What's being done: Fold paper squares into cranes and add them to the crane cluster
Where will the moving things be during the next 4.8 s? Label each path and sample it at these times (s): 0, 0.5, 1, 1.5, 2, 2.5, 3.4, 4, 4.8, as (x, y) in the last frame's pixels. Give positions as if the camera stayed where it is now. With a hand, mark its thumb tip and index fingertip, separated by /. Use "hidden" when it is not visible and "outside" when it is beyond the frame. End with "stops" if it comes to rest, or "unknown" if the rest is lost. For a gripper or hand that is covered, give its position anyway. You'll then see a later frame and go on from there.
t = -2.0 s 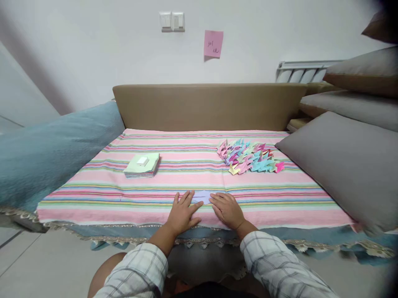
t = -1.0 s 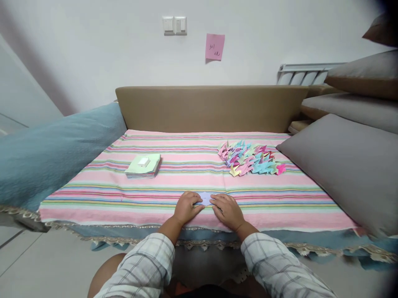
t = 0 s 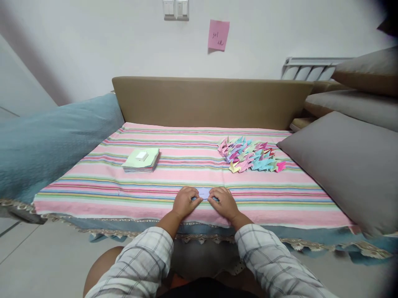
left hand: (202, 199)/(199, 200) (202, 197)/(198, 199) (199, 197)/(200, 196) (199, 199)/(206, 197) (200, 204)/(207, 198) (199, 205)/(202, 199) (205, 210)/(206, 198) (202, 205)/(203, 199) (200, 201)/(201, 198)

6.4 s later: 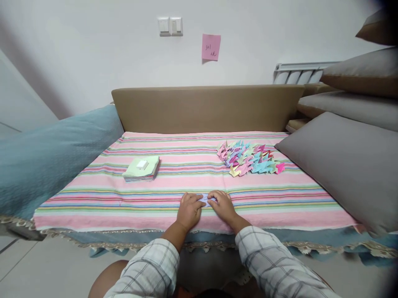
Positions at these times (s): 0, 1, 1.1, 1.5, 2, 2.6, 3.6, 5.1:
right hand: (210, 200)/(208, 199) (204, 197)/(204, 197) (204, 197)/(204, 197) (205, 199)/(205, 201) (206, 203)/(204, 203) (208, 202)/(207, 201) (211, 203)/(208, 203) (223, 207)/(217, 200)

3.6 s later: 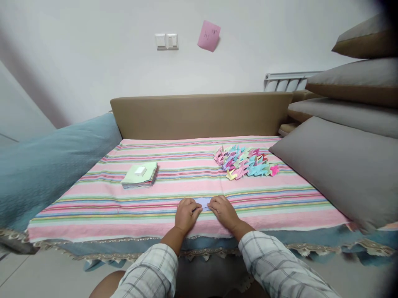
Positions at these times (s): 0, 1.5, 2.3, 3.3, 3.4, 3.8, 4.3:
left hand: (201, 208)/(202, 207) (202, 209)/(206, 206) (200, 210)/(206, 207) (194, 209)/(198, 205) (193, 208)/(196, 207) (190, 209)/(193, 209) (191, 209)/(198, 201)
right hand: (209, 207)/(206, 207) (221, 211)/(215, 204) (217, 215)/(208, 208) stops

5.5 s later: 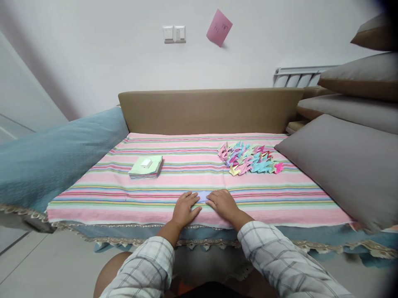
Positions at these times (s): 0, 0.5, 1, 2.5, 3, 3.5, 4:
lavender origami paper: (203, 197) (199, 196) (208, 186) (201, 196) (202, 195) (200, 195) (205, 193)
left hand: (200, 208)/(201, 198) (197, 200)/(190, 190) (202, 197)/(189, 192) (200, 203)/(196, 202) (199, 205)/(201, 197) (195, 202)/(196, 196) (197, 202)/(206, 196)
right hand: (207, 202)/(207, 200) (207, 197)/(206, 197) (211, 189)/(208, 190) (206, 194)/(203, 193) stops

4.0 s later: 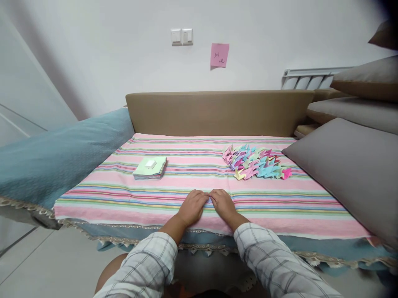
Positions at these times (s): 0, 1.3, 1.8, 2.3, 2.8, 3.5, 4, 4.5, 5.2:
lavender origami paper: (209, 197) (209, 200) (209, 199) (209, 198) (210, 197) (208, 200) (207, 199) (205, 207) (211, 196)
left hand: (201, 206)/(210, 200) (203, 199)/(209, 203) (208, 202)/(209, 203) (206, 200)/(206, 203) (206, 199)/(208, 196) (204, 200)/(211, 201) (201, 203)/(208, 196) (205, 202)/(205, 197) (211, 195)/(210, 195)
right hand: (211, 197)/(207, 196) (216, 202)/(210, 202) (212, 201)/(210, 202) (213, 199)/(213, 203) (213, 199)/(211, 196) (213, 201)/(209, 201) (215, 206)/(208, 202) (209, 214)/(208, 208) (215, 193)/(211, 191)

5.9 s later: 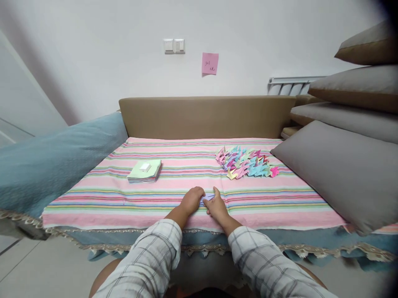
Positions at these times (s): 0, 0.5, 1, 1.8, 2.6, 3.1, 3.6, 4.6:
left hand: (203, 196)/(206, 197) (202, 203)/(201, 205) (199, 205)/(201, 207) (197, 204)/(202, 205) (201, 207)/(203, 205) (199, 204)/(198, 206) (200, 203)/(202, 203) (197, 209)/(204, 206)
right hand: (204, 199)/(213, 187) (203, 203)/(202, 202) (204, 201)/(204, 203) (204, 200)/(202, 201) (205, 204)/(203, 204) (205, 201)/(205, 202) (204, 201)/(202, 201) (212, 203)/(207, 202)

